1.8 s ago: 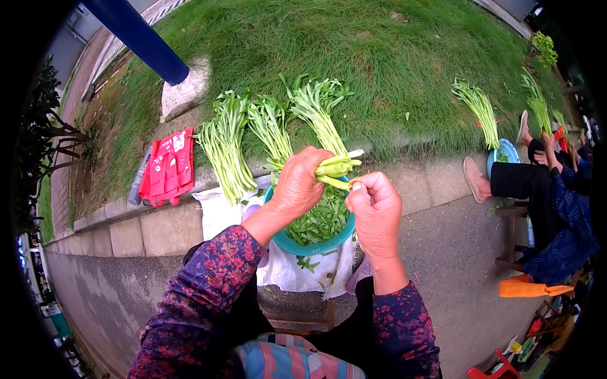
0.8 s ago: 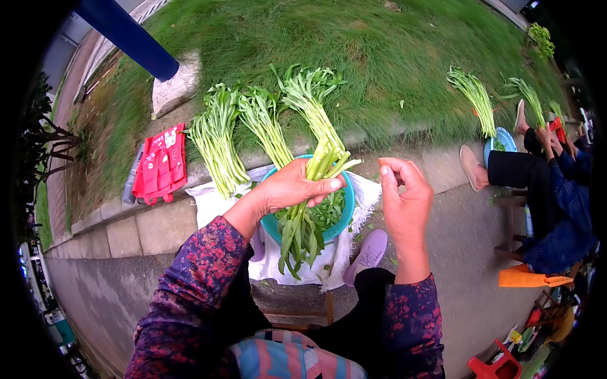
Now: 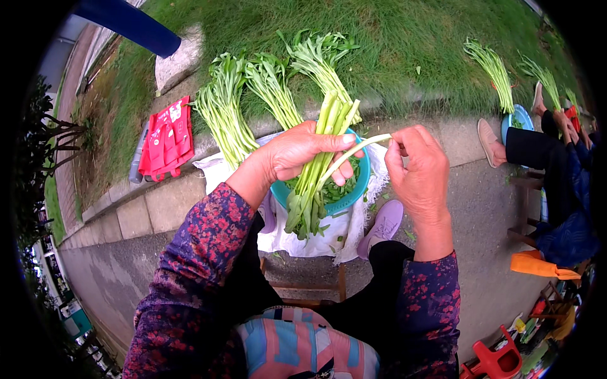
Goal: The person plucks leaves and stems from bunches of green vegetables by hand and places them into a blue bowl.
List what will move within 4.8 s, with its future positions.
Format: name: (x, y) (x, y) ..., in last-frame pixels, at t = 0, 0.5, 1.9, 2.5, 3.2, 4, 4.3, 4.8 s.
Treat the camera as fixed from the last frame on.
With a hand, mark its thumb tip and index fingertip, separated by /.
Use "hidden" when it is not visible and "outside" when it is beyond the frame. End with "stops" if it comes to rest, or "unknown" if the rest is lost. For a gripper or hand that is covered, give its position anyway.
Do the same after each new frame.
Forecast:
bunch of leafy green stalks: (318, 166) (320, 162) (310, 147) (338, 170) (317, 142) (328, 142) (328, 144) (338, 131)
left hand: (354, 138)/(359, 153) (354, 144)/(357, 151) (310, 99)/(340, 90) (356, 160)/(371, 145) (325, 115)/(341, 109) (359, 124)/(354, 125) (362, 132)/(356, 132) (352, 150)/(346, 144)
right hand: (394, 147)/(400, 144) (395, 141)/(399, 143) (381, 151)/(376, 139) (360, 146)/(358, 144) (411, 128)/(404, 128) (383, 132)/(380, 135) (367, 142)/(368, 144) (389, 139)/(387, 135)

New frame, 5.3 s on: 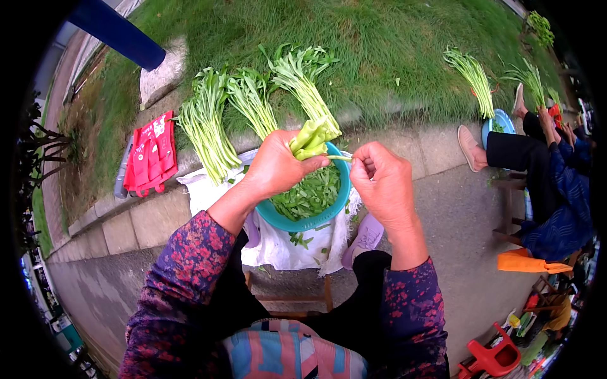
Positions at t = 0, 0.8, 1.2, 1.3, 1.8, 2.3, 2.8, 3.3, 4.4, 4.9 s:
bunch of leafy green stalks: (309, 144) (274, 149) (291, 156) (303, 164) (326, 183) (297, 147) (305, 154) (298, 154) (267, 128) (262, 125)
left hand: (325, 163)/(322, 154) (260, 101)/(271, 99) (287, 113)/(300, 114) (304, 120)/(316, 121) (342, 140)/(349, 146) (281, 91)/(300, 104) (297, 113)/(305, 111) (291, 104)/(296, 113) (266, 86)/(266, 93) (251, 81)/(256, 89)
right hand: (355, 163)/(360, 162) (374, 147)/(372, 144) (351, 154)/(346, 143) (346, 151)/(340, 143) (353, 145)/(345, 141) (327, 173)/(331, 163) (348, 163)/(340, 167) (350, 161)/(350, 157) (350, 171)/(343, 176) (378, 153)/(370, 157)

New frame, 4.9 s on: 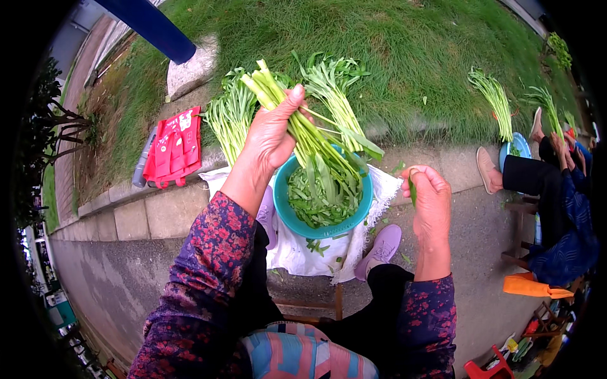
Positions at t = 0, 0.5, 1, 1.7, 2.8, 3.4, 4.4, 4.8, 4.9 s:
bunch of leafy green stalks: (303, 133) (299, 132) (313, 139) (322, 145) (326, 180) (344, 194) (336, 185) stops
left hand: (298, 88)/(299, 97) (291, 89)/(294, 96) (324, 110)/(324, 108) (326, 109)/(323, 110) (330, 153)/(355, 155) (350, 177)/(383, 190) (360, 177)/(358, 182) (358, 172)/(355, 184) (359, 171)/(357, 182)
right hand: (409, 171)/(402, 174) (390, 182)/(384, 174) (384, 186)/(383, 182) (419, 168)/(409, 167) (407, 161)/(402, 162) (383, 170)/(380, 170) (394, 177)/(394, 167) stops

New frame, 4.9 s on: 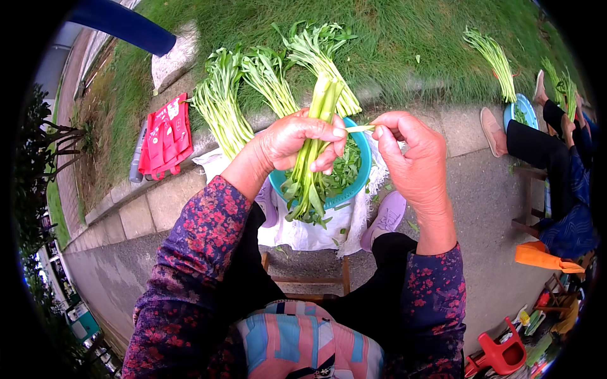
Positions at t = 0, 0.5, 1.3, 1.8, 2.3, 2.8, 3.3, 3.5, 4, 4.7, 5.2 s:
bunch of leafy green stalks: (313, 150) (317, 148) (306, 126) (290, 119) (293, 118) (294, 114) (288, 113) (288, 113) (298, 126) (322, 147) (312, 155)
left hand: (341, 130)/(341, 144) (338, 121)/(344, 143) (306, 74)/(332, 81) (281, 64)/(311, 69) (290, 68)/(315, 73) (298, 69)/(313, 78) (292, 69)/(311, 71) (295, 83)/(317, 73) (320, 110)/(337, 100) (348, 163)/(360, 151) (343, 160)/(345, 160)
right hand: (382, 131)/(380, 123) (385, 117)/(379, 110) (387, 121)/(381, 115) (360, 158)/(357, 150) (361, 147)/(361, 148) (378, 134)/(378, 140) (407, 122)/(404, 124) (404, 116)/(402, 113) (379, 143)/(374, 137) (381, 121)/(381, 111) (380, 132)/(380, 126)

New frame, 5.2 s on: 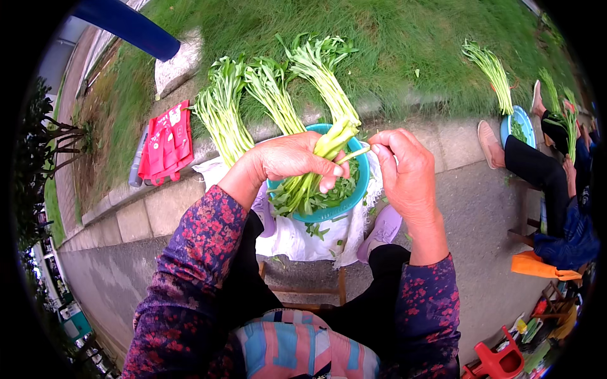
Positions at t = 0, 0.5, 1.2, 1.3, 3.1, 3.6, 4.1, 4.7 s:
bunch of leafy green stalks: (313, 169) (310, 157) (317, 154) (319, 154) (344, 135) (343, 140) (329, 142) (294, 135)
left hand: (343, 175)/(345, 174) (347, 151)/(341, 159) (352, 150)/(347, 147) (355, 155)/(350, 150) (357, 142)/(363, 130) (342, 142)/(354, 128) (346, 150)/(357, 140) (315, 149)/(316, 143)
right hand: (379, 148)/(379, 142) (375, 145)/(376, 139) (387, 142)/(384, 131) (386, 145)/(381, 131) (398, 133)/(393, 132) (386, 139)/(385, 133) (394, 146)/(396, 150) (386, 162)/(390, 169)

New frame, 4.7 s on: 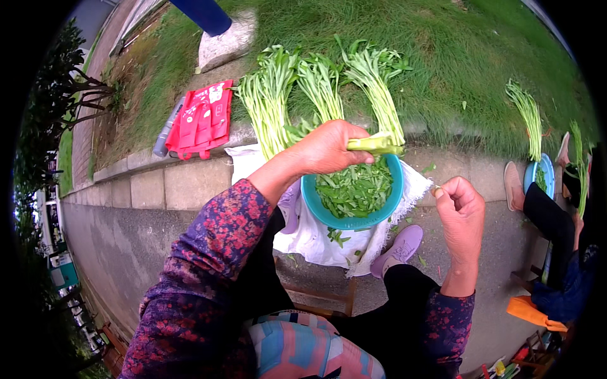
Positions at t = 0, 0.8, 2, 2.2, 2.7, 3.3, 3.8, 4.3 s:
bunch of leafy green stalks: (356, 144) (375, 159) (377, 150) (372, 144) (371, 138) (377, 150) (393, 157) (390, 155)
left hand: (374, 163)/(375, 157) (386, 183)/(384, 174) (397, 170)/(397, 160) (396, 132)/(400, 126) (384, 100)/(390, 99) (385, 100)/(396, 99) (407, 121)/(415, 118) (406, 119)/(408, 118)
right hand: (439, 192)/(442, 200) (429, 194)/(429, 185) (458, 180)/(456, 182) (477, 177)/(470, 172) (419, 192)/(418, 191) (422, 187)/(422, 180) (419, 181)/(418, 179) (436, 176)/(426, 175)

